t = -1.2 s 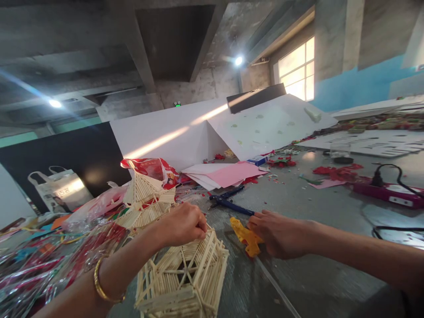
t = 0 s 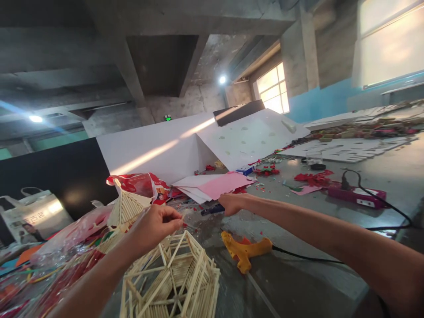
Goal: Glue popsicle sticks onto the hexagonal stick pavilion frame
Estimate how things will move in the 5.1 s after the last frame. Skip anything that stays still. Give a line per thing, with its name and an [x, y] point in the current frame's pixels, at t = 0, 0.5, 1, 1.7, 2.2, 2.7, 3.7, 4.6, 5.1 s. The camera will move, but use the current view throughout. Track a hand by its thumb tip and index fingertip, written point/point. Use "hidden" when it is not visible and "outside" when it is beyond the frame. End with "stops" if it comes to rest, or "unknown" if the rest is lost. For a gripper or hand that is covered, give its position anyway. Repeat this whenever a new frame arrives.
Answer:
blue-handled cutting pliers: [213, 209] [227, 203] [227, 201] [217, 185] [210, 190] [206, 191] [204, 215] [213, 221] [213, 221]
thin wooden stick: [187, 224] [199, 201] [203, 198] [194, 183] hidden hidden hidden hidden hidden
left hand: [184, 222]/[183, 227] [203, 201]/[200, 209] [201, 201]/[204, 204] [192, 186]/[195, 188] [182, 181]/[183, 186] [178, 183]/[182, 187] [185, 235]/[186, 237] [189, 247]/[194, 252] [188, 254]/[192, 262]
right hand: [227, 216]/[224, 211] [238, 218]/[236, 212] [238, 217]/[237, 212] [213, 198]/[224, 199] [195, 193]/[214, 203] [194, 195]/[212, 204] [206, 226]/[213, 214] [230, 178]/[233, 181] [242, 231]/[241, 233]

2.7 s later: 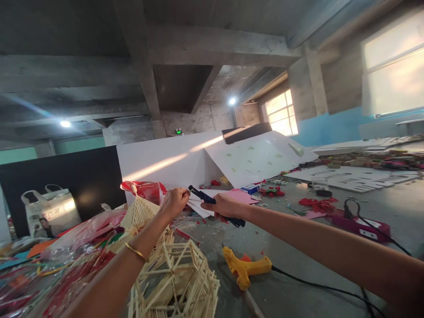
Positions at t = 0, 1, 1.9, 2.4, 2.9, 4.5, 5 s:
blue-handled cutting pliers: [212, 202] [208, 227] [217, 234] stops
left hand: [188, 194]/[190, 198] [191, 240]/[191, 243] [193, 252]/[197, 258] [192, 259]/[194, 267] [194, 258]/[196, 268] [195, 257]/[200, 262] [195, 258]/[200, 263]
right hand: [200, 206]/[215, 216] [208, 239]/[215, 229] [233, 194]/[236, 198] [241, 245]/[241, 248] [243, 254]/[244, 258] unknown

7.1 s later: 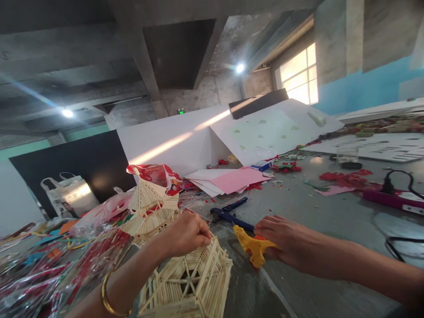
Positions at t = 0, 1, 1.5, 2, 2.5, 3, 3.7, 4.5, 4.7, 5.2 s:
yellow hot glue gun: [253, 245] [253, 245] [253, 245] [252, 247] [250, 242] [274, 227] [274, 247] [262, 239] [259, 251] [265, 262]
thin wooden stick: hidden hidden hidden [211, 227] [211, 230] [219, 228] [234, 226] [214, 229] [210, 229] hidden
left hand: [206, 242]/[212, 246] [207, 243]/[211, 249] [206, 244]/[211, 252] [211, 232]/[211, 235] [220, 231]/[217, 229] [229, 225]/[223, 224] [241, 219]/[238, 219] unknown
right hand: [268, 251]/[263, 251] [256, 227]/[251, 225] [235, 219]/[234, 210] [276, 261]/[266, 251] [270, 258]/[262, 248] [279, 238]/[274, 229] [273, 266]/[281, 246] [273, 243]/[276, 242] [270, 258]/[273, 251] [290, 274]/[274, 261]

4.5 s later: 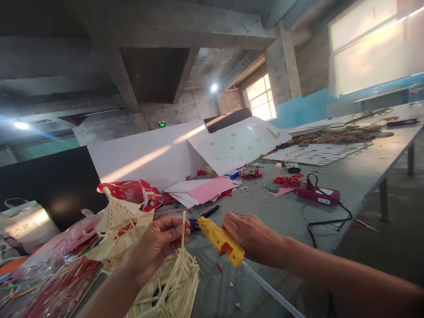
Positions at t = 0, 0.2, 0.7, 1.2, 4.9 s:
yellow hot glue gun: [222, 239] [222, 250] [227, 260] stops
right hand: [224, 240]/[228, 238] [225, 253]/[229, 248] [242, 265]/[232, 256] [236, 258]/[219, 255] unknown

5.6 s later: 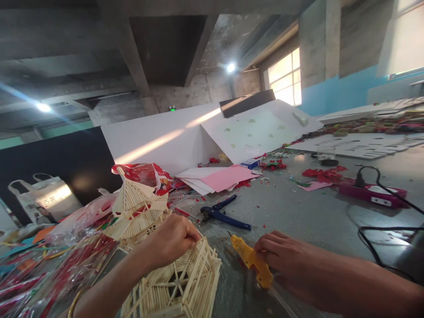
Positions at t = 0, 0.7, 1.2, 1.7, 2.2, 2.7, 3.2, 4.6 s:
left hand: [193, 244]/[198, 256] [192, 244]/[192, 258] [190, 244]/[187, 253] [190, 245]/[187, 252] [189, 244]/[188, 252] [190, 244]/[192, 256] [191, 244]/[190, 255] [190, 244]/[188, 253]

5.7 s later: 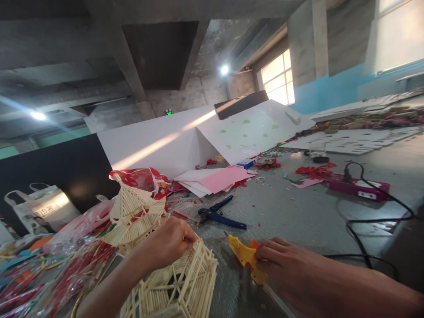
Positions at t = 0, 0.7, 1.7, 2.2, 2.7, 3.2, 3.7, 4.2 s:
left hand: [186, 244]/[187, 257] [186, 245]/[186, 258] [191, 242]/[194, 254] [183, 227]/[187, 230] [142, 232]/[145, 229] [111, 248]/[124, 253] [109, 257]/[131, 263] [107, 279]/[128, 286]
right hand: [280, 291]/[258, 282] [283, 293]/[259, 286] [287, 296]/[263, 290] [288, 298]/[265, 287] outside/[260, 295] outside outside/[206, 315] [208, 271]/[199, 267]

